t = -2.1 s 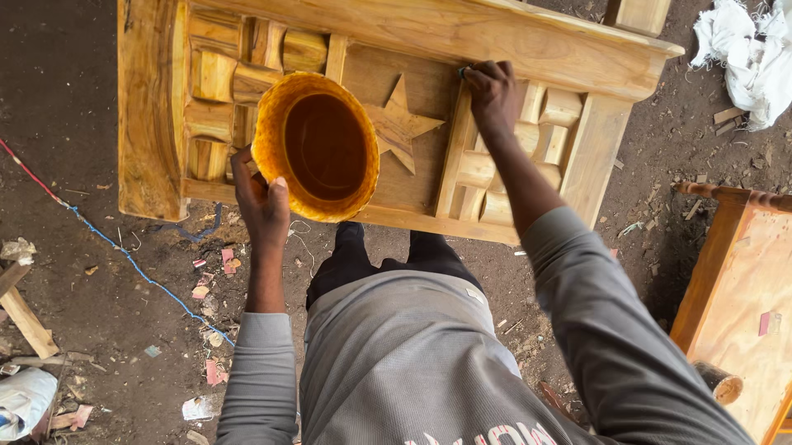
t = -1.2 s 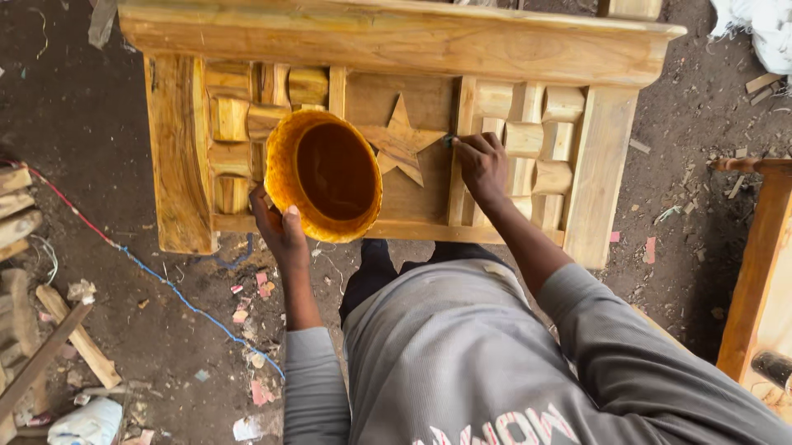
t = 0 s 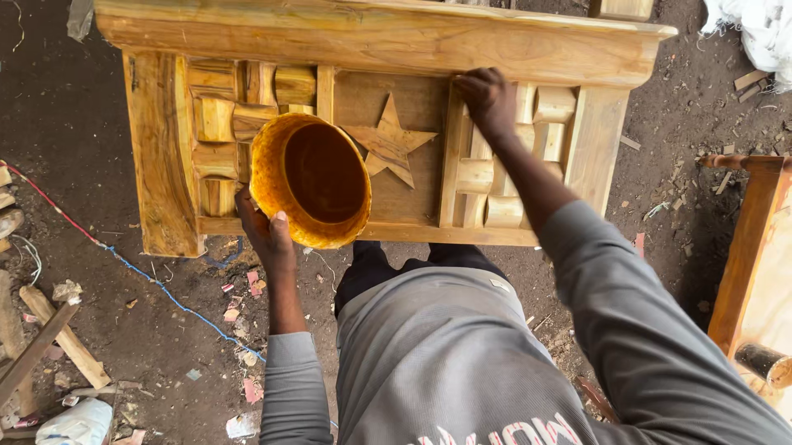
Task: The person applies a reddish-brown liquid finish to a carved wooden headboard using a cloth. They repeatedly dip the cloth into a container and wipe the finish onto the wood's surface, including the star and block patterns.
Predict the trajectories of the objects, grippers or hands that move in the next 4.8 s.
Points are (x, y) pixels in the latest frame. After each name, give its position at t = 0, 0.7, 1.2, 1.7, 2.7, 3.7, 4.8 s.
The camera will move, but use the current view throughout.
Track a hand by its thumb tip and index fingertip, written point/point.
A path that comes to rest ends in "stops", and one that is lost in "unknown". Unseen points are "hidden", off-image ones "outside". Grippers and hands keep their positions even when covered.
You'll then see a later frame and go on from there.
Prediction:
dark green cloth: (459, 78) hidden hidden hidden (461, 217) (458, 204) (523, 160)
left hand: (279, 213)/(258, 182) (280, 213)/(264, 183) (288, 217)/(267, 185) (290, 220)/(267, 187) (285, 223)/(270, 182) (278, 211)/(262, 177) (290, 190)/(277, 159)
right hand: (459, 86)/(454, 82) (463, 116)/(461, 129) (457, 133)/(455, 134) (466, 182)/(456, 181) (459, 211)/(456, 206) (467, 214)/(463, 190) (548, 166)/(533, 156)

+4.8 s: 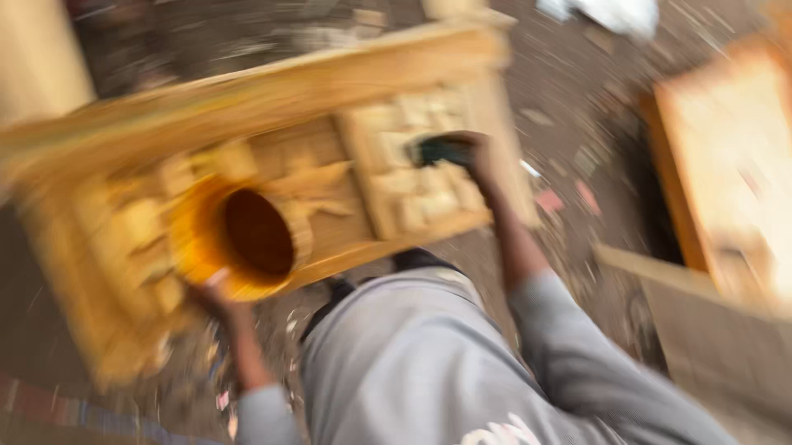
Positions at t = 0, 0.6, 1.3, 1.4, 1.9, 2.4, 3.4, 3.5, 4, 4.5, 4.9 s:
yellow-stained plastic container: (239, 239) (234, 229) (259, 219) (258, 223) (257, 222) (245, 227) (255, 224) stops
dark green cloth: (439, 151) (434, 138) (439, 160) (436, 163) (430, 181) (432, 171) (430, 183) (430, 188) (441, 178) (437, 182) (341, 181)
left hand: (232, 243)/(217, 225) (212, 263)/(179, 255) (232, 258)/(196, 238) (234, 262)/(207, 237) (229, 252)/(198, 229) (221, 267)/(197, 241) (225, 256)/(209, 246) (223, 248)/(214, 244) (217, 258)/(201, 238) (213, 260)/(202, 238) (219, 260)/(209, 240)
right hand: (461, 146)/(446, 144) (450, 139)/(446, 132) (441, 180)/(438, 176) (428, 188)/(425, 182) (428, 160)/(421, 145) (449, 177)/(439, 162) (438, 182)/(431, 174) (438, 189)/(430, 183) (430, 184)/(440, 170) (432, 185)/(432, 170) (347, 198)/(335, 162)

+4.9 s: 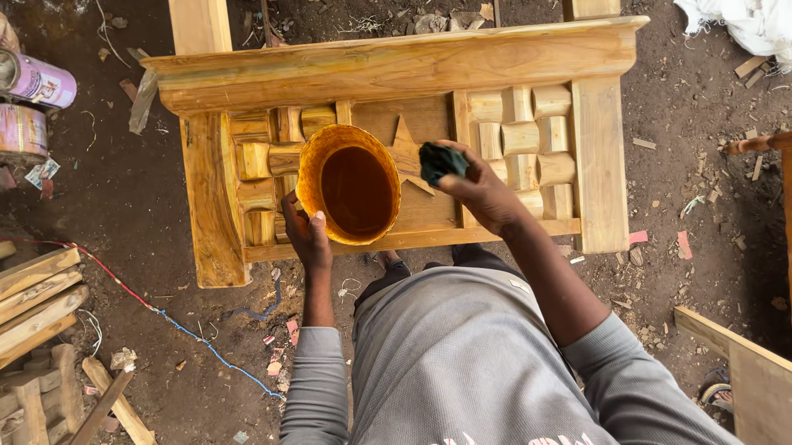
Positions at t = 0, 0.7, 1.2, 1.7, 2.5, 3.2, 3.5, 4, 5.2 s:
dark green cloth: (441, 163) (414, 170) (397, 145) (401, 179) (419, 173) (388, 232) (392, 228) (396, 219) (371, 180)
left hand: (316, 210)/(306, 193) (320, 211)/(309, 189) (321, 211)/(310, 189) (323, 211)/(310, 189) (330, 210)/(316, 189) (338, 209)/(311, 191) (338, 208)/(309, 192) (340, 208)/(314, 192) (340, 205)/(321, 188)
right hand: (444, 180)/(438, 146) (413, 180)/(408, 156) (403, 180)/(387, 161) (404, 193)/(396, 159) (412, 179)/(404, 162) (384, 239)/(374, 234) (387, 228)/(383, 227) (397, 220)/(383, 224) (378, 184)/(365, 172)

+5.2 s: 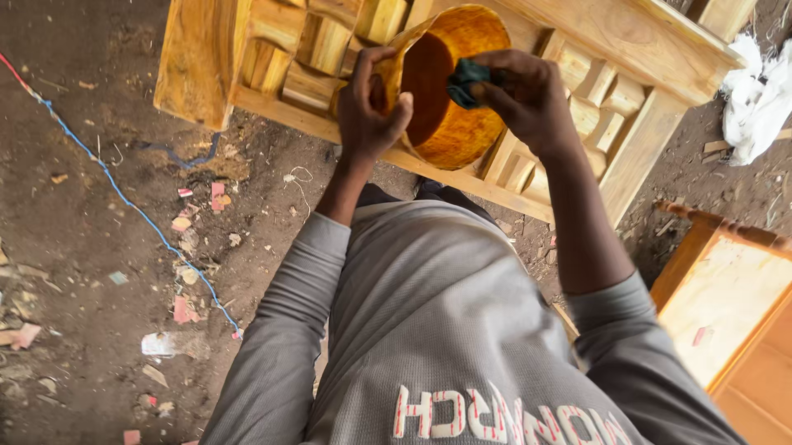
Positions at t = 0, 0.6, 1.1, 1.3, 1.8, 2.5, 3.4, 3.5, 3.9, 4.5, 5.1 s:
yellow-stained plastic container: (442, 87) (437, 79) (449, 77) (445, 79) (445, 79) (437, 70) (430, 75) (432, 74) (428, 67) (450, 57) (456, 38)
dark green cloth: (468, 83) (594, 66) (556, 54) (562, 54) (553, 75) (559, 45) (557, 71) (557, 64) (560, 62) (562, 56) (468, 121)
left hand: (406, 90)/(392, 55) (396, 80)/(379, 43) (414, 75)/(389, 40) (411, 75)/(385, 40) (414, 72)/(387, 40) (410, 72)/(387, 40) (399, 71)/(378, 41) (403, 69)/(381, 42) (392, 67)/(378, 40) (412, 62)/(382, 40) (411, 51)/(390, 30)
right hand: (473, 92)/(469, 68) (590, 65)/(595, 48) (568, 52)/(562, 50) (569, 50)/(558, 50) (554, 89)/(541, 79) (565, 50)/(553, 47) (557, 78)/(548, 72) (551, 76)/(542, 67) (563, 69)/(555, 62) (558, 56)/(556, 49) (465, 112)/(453, 103)

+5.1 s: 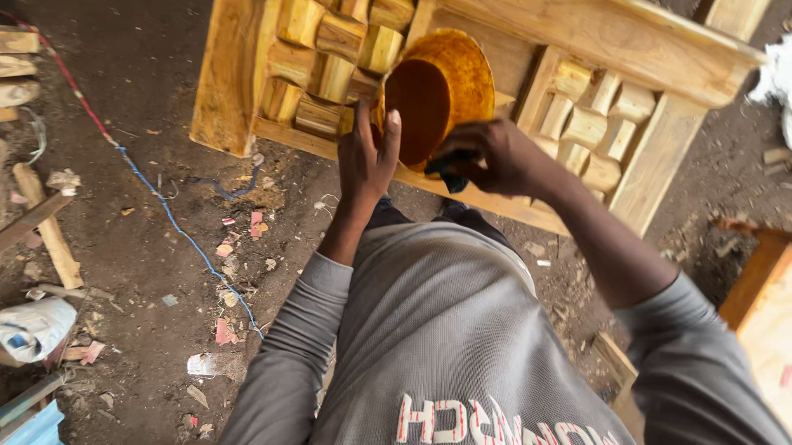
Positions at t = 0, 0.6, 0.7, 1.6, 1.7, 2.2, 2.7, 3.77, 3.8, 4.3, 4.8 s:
yellow-stained plastic container: (436, 99) (423, 99) (421, 97) (425, 108) (425, 107) (423, 105) (432, 94) (413, 84) (412, 84) (419, 91) (425, 95)
dark green cloth: (450, 171) (437, 171) (434, 168) (434, 89) (426, 87) (430, 96) (444, 83) (584, 95) (581, 97) (604, 82) (557, 75)
left hand: (394, 115)/(378, 97) (389, 113)/(372, 96) (388, 112)/(372, 98) (397, 116)/(377, 96) (399, 117)/(375, 93) (397, 116)/(375, 98) (397, 110)/(385, 93) (384, 92)/(368, 84) (381, 91)/(365, 85) (392, 90)/(375, 75) (395, 99)/(379, 89)
right hand: (447, 163)/(435, 156) (456, 192)/(431, 162) (447, 179)/(434, 164) (437, 93)/(428, 86) (428, 92)/(421, 85) (435, 105)/(436, 91) (436, 96)/(434, 74) (595, 86)/(583, 83) (596, 88)/(584, 85) (609, 75)/(610, 78) (567, 67)/(558, 67)

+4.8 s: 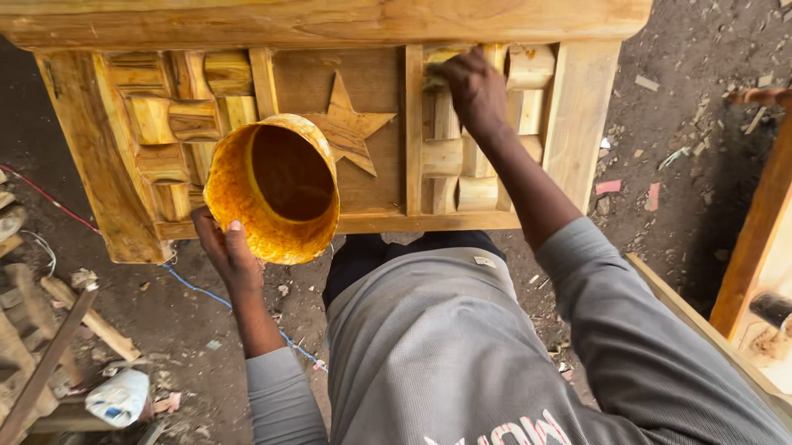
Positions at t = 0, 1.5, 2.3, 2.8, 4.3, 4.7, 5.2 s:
yellow-stained plastic container: (273, 189) (268, 201) (263, 195) (263, 185) (337, 182) (333, 190) (342, 183)
dark green cloth: (436, 74) (450, 65) (501, 88) (499, 47) (342, 255) (362, 227) (364, 236)
left hand: (234, 221)/(224, 205) (228, 232)/(220, 214) (221, 225)/(211, 208) (221, 221)/(210, 203) (297, 219)/(260, 188) (300, 225)/(260, 191) (304, 217)/(265, 183)
right hand: (443, 61)/(433, 66) (452, 61)/(442, 58) (501, 80)/(498, 76) (509, 48)/(500, 64) (336, 262)/(332, 257) (363, 241)/(355, 232) (373, 240)/(375, 240)

